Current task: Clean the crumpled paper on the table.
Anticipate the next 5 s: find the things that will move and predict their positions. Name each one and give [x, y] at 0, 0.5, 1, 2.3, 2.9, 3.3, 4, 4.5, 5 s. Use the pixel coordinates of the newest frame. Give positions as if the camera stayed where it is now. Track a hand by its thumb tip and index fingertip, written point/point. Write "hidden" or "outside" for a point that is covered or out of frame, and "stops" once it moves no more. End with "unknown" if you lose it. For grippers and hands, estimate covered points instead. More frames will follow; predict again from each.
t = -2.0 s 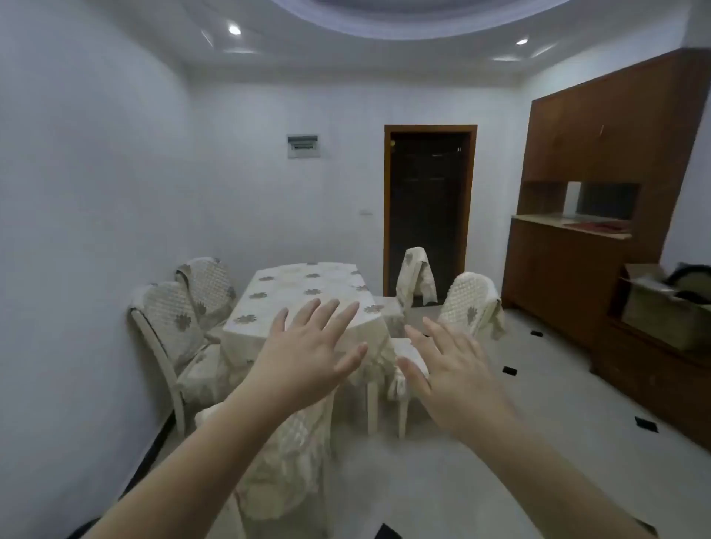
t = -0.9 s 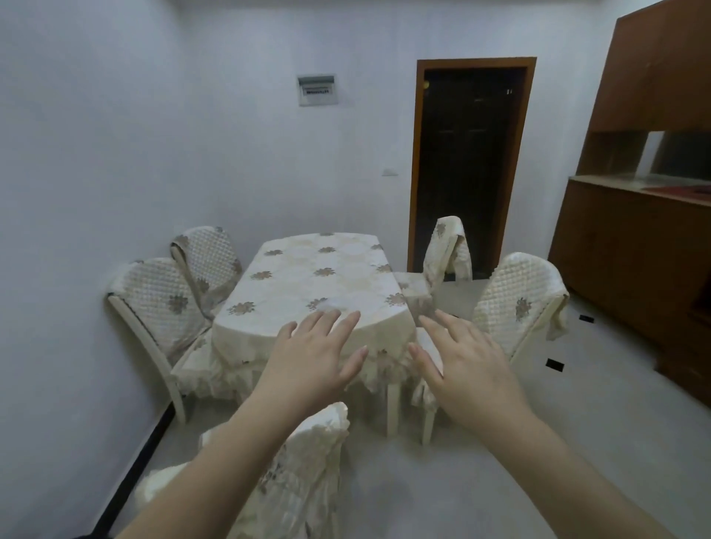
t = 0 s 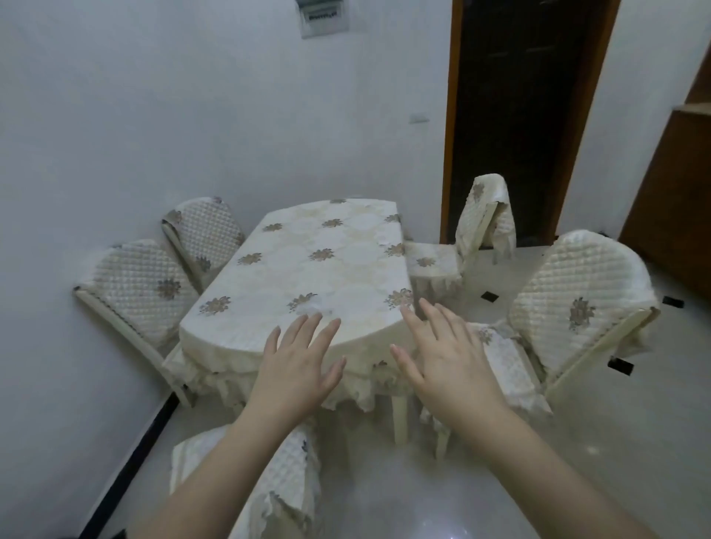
crumpled clear plastic wrapper: [328, 303] [328, 303] [328, 303] hidden [340, 294] [349, 283] [374, 294] [441, 304] [611, 298]
left hand: [341, 361]/[331, 333] [318, 301]/[309, 285] [335, 298]/[326, 284] [339, 315]/[327, 313] [335, 293]/[340, 283] [352, 280]/[355, 279] [372, 275]/[376, 281] [447, 278]/[447, 284] [618, 278]/[617, 288]
right hand: [396, 342]/[402, 301] [342, 284]/[348, 261] [365, 282]/[367, 271] [337, 277]/[341, 273] [361, 272]/[362, 271] [377, 271]/[375, 271] [408, 272]/[407, 265] [488, 290]/[491, 278] [690, 311]/[693, 298]

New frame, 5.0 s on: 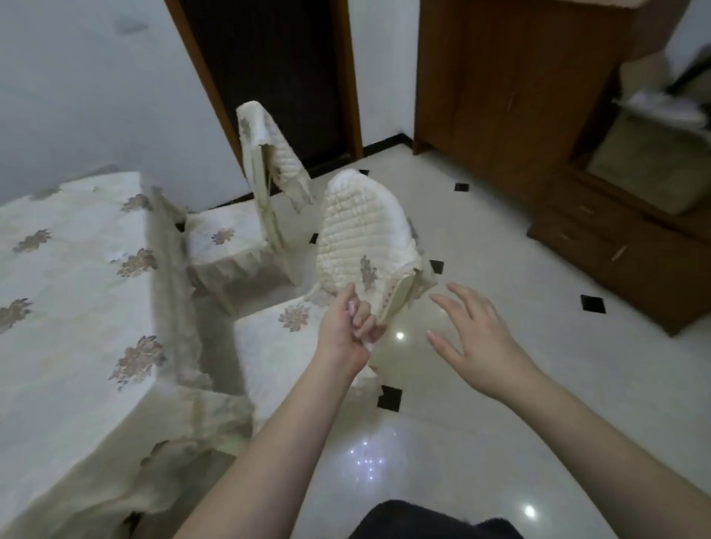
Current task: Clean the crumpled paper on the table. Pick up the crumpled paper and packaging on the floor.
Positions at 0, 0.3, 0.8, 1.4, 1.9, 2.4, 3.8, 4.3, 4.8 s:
crumpled clear plastic wrapper: [355, 313] [450, 277] [465, 203] [460, 148] [450, 117] [382, 117] [254, 125] [208, 151] [154, 173]
left hand: [355, 285]/[350, 313] [449, 255]/[458, 259] [469, 197]/[474, 187] [454, 135]/[463, 135] [440, 102]/[452, 108] [374, 107]/[381, 111] [246, 127]/[246, 128] [194, 154]/[197, 153] [140, 178]/[144, 178]
right hand: [428, 330]/[434, 294] [530, 303]/[533, 276] [521, 213]/[527, 190] [505, 137]/[509, 120] [489, 106]/[485, 93] [407, 90]/[400, 76] [251, 111]/[233, 110] [200, 141]/[176, 141] [146, 192]/[122, 197]

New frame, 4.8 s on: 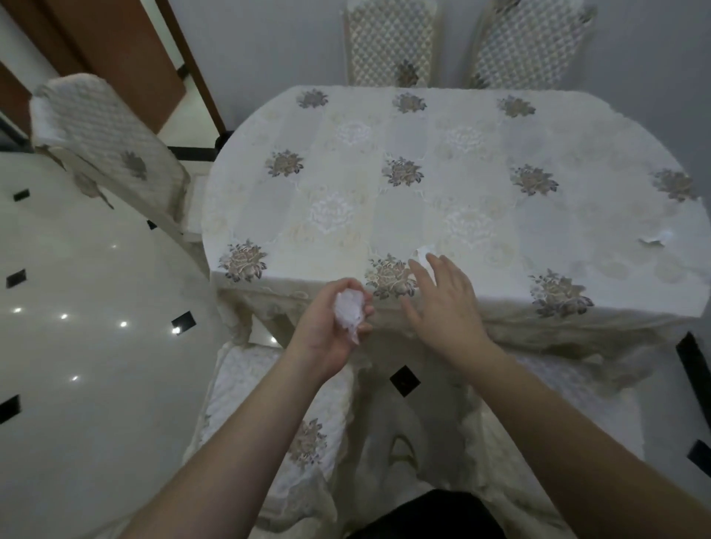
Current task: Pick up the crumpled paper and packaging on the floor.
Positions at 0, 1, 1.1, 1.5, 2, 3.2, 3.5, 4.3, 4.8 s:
crumpled clear plastic wrapper: [349, 309] [347, 271] [342, 270] [318, 322] [351, 440] hidden outside outside outside
small white paper scrap: [424, 256] [423, 255] [424, 254] hidden hidden hidden hidden outside outside
left hand: [363, 285]/[362, 291] [352, 250]/[355, 253] [345, 250]/[350, 252] [322, 297]/[328, 300] [360, 414]/[368, 415] unknown
right hand: [404, 294]/[413, 261] [440, 267]/[423, 254] [438, 264]/[422, 252] [432, 265]/[419, 261] [518, 417]/[499, 436] unknown

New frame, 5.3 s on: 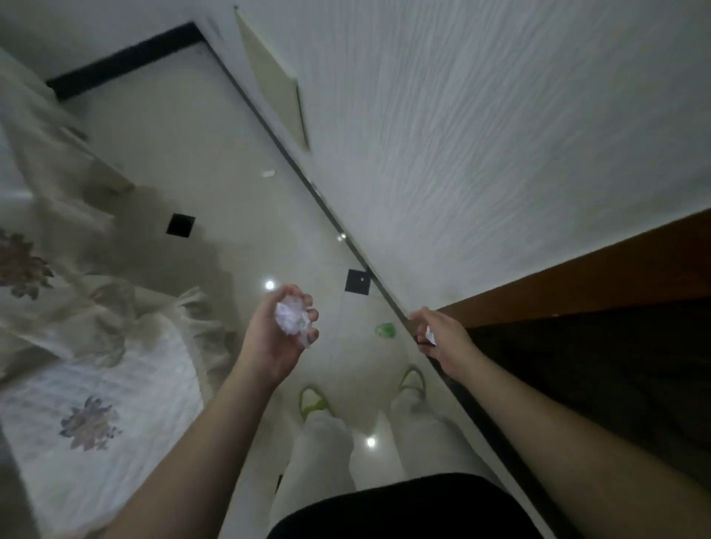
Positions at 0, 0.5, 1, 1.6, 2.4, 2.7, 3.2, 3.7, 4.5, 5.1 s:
crumpled clear plastic wrapper: [292, 316] [332, 319] [334, 316] [328, 336] [246, 355] [105, 331] [29, 228] outside hidden hidden
small white paper scrap: [430, 335] [394, 321] hidden hidden hidden hidden hidden hidden hidden hidden
green wrapper: [386, 330] [386, 330] [380, 331] [376, 317] [352, 250] [304, 239] [259, 158] [115, 46] [60, 53] [75, 19]
left hand: [294, 290]/[299, 295] [334, 305]/[335, 308] [338, 305]/[338, 309] [332, 322]/[330, 328] [243, 316]/[242, 330] [96, 284]/[98, 300] [26, 187]/[10, 195] outside outside outside
right hand: [422, 313]/[410, 320] [383, 321]/[384, 311] [378, 339]/[379, 321] [370, 316]/[373, 323] [339, 259]/[323, 222] [263, 216]/[264, 207] [216, 127]/[219, 124] [61, 16]/[61, 9] [14, 38]/[13, 39] [34, 2]/[34, 5]

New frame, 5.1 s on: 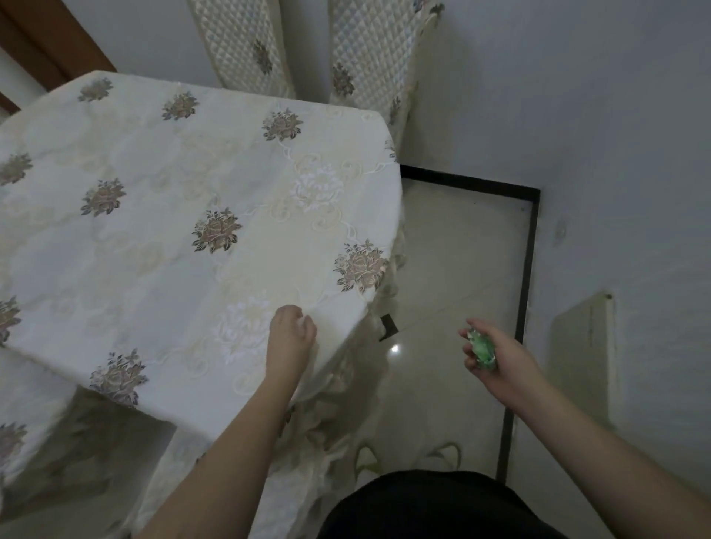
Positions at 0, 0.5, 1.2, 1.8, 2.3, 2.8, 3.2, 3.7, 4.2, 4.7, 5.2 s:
crumpled clear plastic wrapper: hidden [392, 303] [478, 244] [469, 297] [461, 316] [450, 317] [453, 316] [475, 257] [456, 192] [411, 138] [381, 126]
green wrapper: [482, 348] [541, 313] [582, 296] [514, 332] [491, 347] [494, 350] [497, 352] [518, 300] [538, 229] [536, 162] [492, 110]
crumpled white paper scrap: hidden [396, 277] [496, 231] [477, 287] [470, 310] [459, 312] [460, 308] [484, 248] [451, 164] [413, 110] [381, 100]
flat white paper scrap: [484, 354] [484, 354] [484, 354] [484, 354] [484, 354] [483, 355] [497, 343] [517, 285] [537, 212] [536, 142] [482, 91]
left hand: [306, 320]/[302, 320] [403, 286]/[401, 278] [496, 234]/[502, 229] [481, 287]/[475, 284] [469, 310]/[472, 307] [459, 311]/[461, 308] [461, 307]/[463, 303] [495, 252]/[486, 248] [467, 167]/[469, 165] [411, 102]/[422, 111] [377, 97]/[382, 98]
right hand: [467, 323]/[463, 323] [528, 289]/[528, 290] [584, 272]/[584, 272] [524, 315]/[525, 318] [484, 342]/[492, 341] [480, 352]/[484, 356] [497, 337]/[499, 339] [521, 278]/[516, 276] [551, 192]/[541, 204] [546, 120]/[539, 134] [477, 76]/[476, 86]

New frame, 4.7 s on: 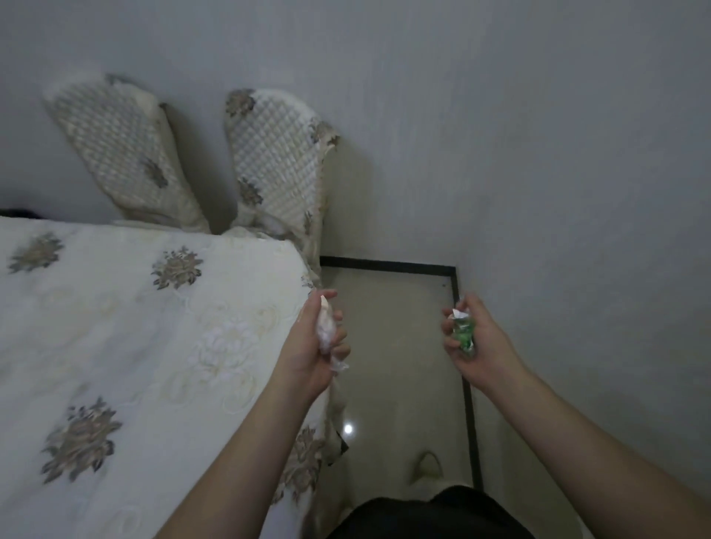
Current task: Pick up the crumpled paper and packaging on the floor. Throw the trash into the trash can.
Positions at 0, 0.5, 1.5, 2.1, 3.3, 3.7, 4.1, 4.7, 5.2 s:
crumpled clear plastic wrapper: [327, 331] [287, 335] hidden hidden hidden hidden hidden hidden hidden
green wrapper: [464, 336] [408, 281] outside hidden hidden hidden hidden hidden hidden
crumpled white paper scrap: [324, 304] [281, 310] hidden hidden hidden hidden hidden hidden hidden
flat white paper scrap: [460, 315] [396, 263] outside hidden hidden hidden hidden hidden hidden
left hand: [321, 291]/[335, 297] [278, 301]/[285, 298] unknown
right hand: [463, 289]/[461, 308] [387, 246]/[388, 258] outside unknown

